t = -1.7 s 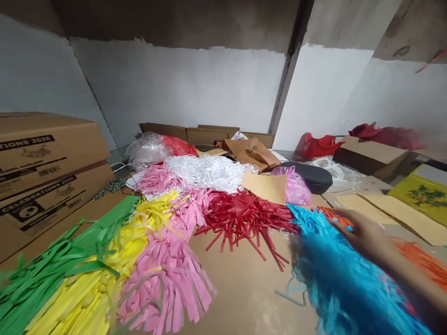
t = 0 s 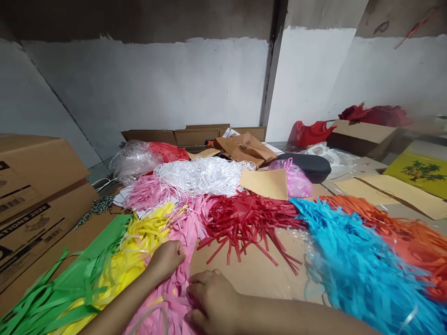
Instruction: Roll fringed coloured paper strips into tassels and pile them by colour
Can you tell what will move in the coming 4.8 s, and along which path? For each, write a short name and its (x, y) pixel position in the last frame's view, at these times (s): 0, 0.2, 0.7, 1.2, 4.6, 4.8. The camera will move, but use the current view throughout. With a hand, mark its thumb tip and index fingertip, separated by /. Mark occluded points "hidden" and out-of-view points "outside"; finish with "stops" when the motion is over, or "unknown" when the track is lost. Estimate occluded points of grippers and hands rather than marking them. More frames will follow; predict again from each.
left hand: (187, 251)/(180, 258) (187, 252)/(183, 254) (183, 248)/(176, 252) (178, 241)/(173, 245) (242, 301)/(242, 321) (240, 294)/(241, 310)
right hand: (188, 324)/(191, 303) (189, 321)/(191, 302) (187, 280)/(191, 260) (176, 294)/(182, 250) (274, 295)/(277, 301) (270, 286)/(266, 285)

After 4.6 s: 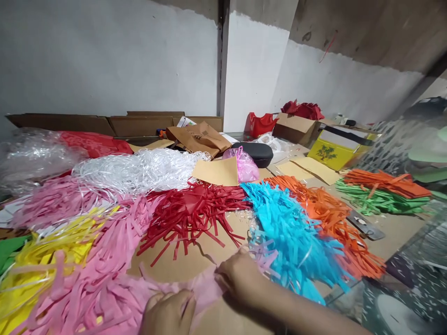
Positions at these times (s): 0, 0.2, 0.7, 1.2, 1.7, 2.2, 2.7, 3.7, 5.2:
pink fringed paper strip: (205, 288) (205, 287) (203, 283) (210, 274) (204, 276) (202, 284) (209, 275) (207, 285) (206, 281)
left hand: (189, 293)/(190, 312) (187, 288)/(189, 301) (183, 285)/(188, 283) (204, 294)/(199, 293) (186, 288)/(196, 291) (179, 298)/(193, 296) (186, 302)/(199, 288) (188, 284)/(189, 296) (187, 288)/(185, 297)
right hand: (219, 276)/(222, 281) (216, 269)/(214, 269) (213, 265)/(216, 261) (222, 262)/(217, 260) (212, 272)/(211, 274) (213, 278)/(213, 277) (219, 274)/(216, 274) (221, 275)/(222, 278) (221, 271)/(224, 270)

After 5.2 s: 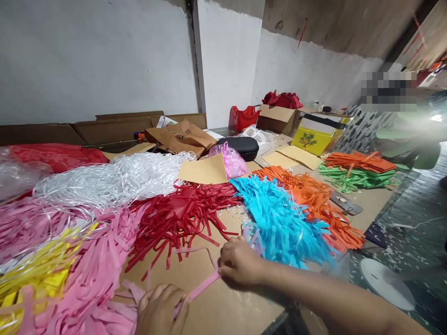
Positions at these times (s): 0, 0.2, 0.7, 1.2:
left hand: (185, 298)/(184, 307) (183, 296)/(182, 306) (196, 290)/(201, 293) (184, 302)/(198, 303)
right hand: (219, 273)/(221, 271) (219, 272)/(223, 269) (210, 276)/(216, 275) (214, 284)/(215, 283)

